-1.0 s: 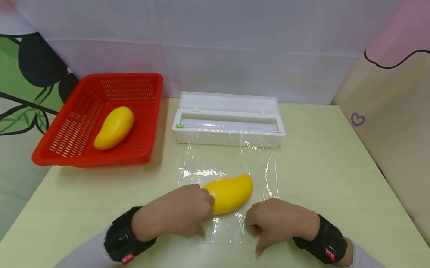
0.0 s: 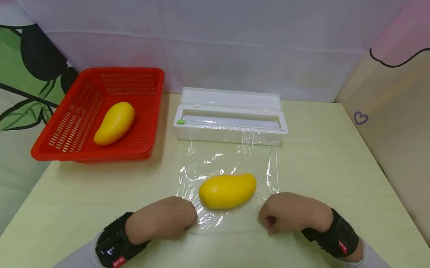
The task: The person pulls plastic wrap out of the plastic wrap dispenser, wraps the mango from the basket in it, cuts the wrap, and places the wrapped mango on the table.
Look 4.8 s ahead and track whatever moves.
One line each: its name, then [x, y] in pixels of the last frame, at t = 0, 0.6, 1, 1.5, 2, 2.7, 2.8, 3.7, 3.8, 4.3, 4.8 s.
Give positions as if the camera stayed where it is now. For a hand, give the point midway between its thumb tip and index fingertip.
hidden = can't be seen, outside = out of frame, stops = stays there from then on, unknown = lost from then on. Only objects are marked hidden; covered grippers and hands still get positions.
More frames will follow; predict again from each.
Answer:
yellow mango: [227, 191] [227, 191] [227, 191] [227, 191] [227, 183] [227, 178] [227, 178] [228, 173] [228, 173] [227, 170] [227, 167]
clear plastic wrap sheet: [228, 188] [229, 180] [230, 177] [230, 171] [231, 169] [231, 167] [231, 167] [231, 163] stops
left hand: [176, 226] [194, 223] [185, 213] [189, 195] [196, 177] [201, 167] [200, 166] [198, 160] [198, 160] [197, 158] [197, 155]
right hand: [266, 229] [261, 223] [263, 213] [262, 196] [262, 180] [257, 165] [256, 164] [254, 165] [252, 163] [236, 171] [230, 169]

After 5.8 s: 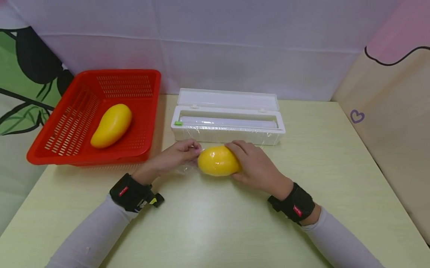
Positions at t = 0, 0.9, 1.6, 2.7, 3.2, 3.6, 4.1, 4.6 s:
yellow mango: [224, 161] [226, 154] [226, 145] stops
clear plastic wrap sheet: [225, 156] [226, 150] [226, 142] stops
left hand: [196, 153] [212, 156] [209, 145] [206, 143] stops
right hand: [223, 160] [224, 153] [230, 147] [235, 140] stops

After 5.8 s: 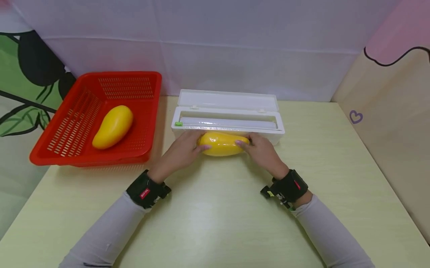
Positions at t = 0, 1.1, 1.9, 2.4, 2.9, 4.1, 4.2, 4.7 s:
yellow mango: [224, 144] [223, 144] [223, 145] [222, 145] [221, 146] [214, 147] stops
clear plastic wrap sheet: [224, 142] [223, 143] [223, 143] [222, 143] [219, 145] [207, 147] stops
left hand: [205, 141] [202, 142] [202, 140] [204, 140] [183, 129] [181, 127] stops
right hand: [233, 142] [235, 144] [235, 142] [236, 142] [236, 143] [224, 138] [218, 135] [182, 124]

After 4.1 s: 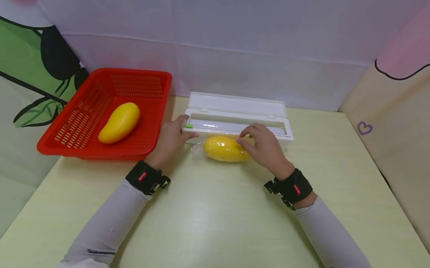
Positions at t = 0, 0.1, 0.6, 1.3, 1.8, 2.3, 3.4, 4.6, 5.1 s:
green slide cutter: [189, 127] [189, 127] [189, 127] hidden hidden [190, 125] [196, 126] [200, 126] [203, 126]
right hand: [232, 141] [226, 137] [191, 124] [184, 130] [186, 128] [188, 129] [192, 127] [196, 127] [198, 127]

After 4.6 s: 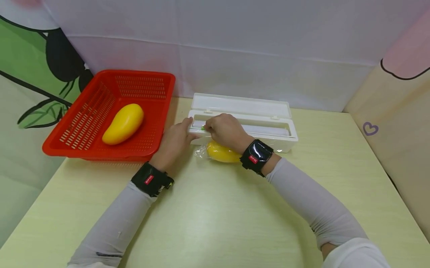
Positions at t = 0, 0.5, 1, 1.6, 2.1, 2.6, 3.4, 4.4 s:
green slide cutter: [204, 128] [206, 128] [207, 128] [209, 128] [212, 129] [220, 129] [225, 130] [229, 130]
right hand: [200, 129] [202, 129] [204, 130] [205, 130] [209, 130] [217, 131] [222, 131] [226, 132]

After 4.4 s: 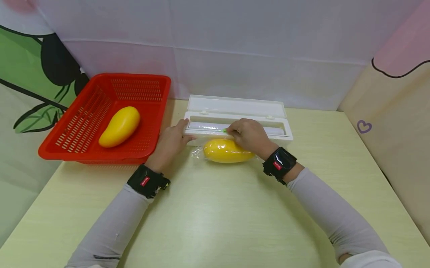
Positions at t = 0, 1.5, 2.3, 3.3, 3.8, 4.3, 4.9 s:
green slide cutter: [225, 130] [230, 131] [233, 131] [236, 132] [239, 131] [240, 132] [245, 132]
right hand: [222, 132] [227, 132] [230, 133] [233, 133] [235, 133] [236, 133] [241, 133]

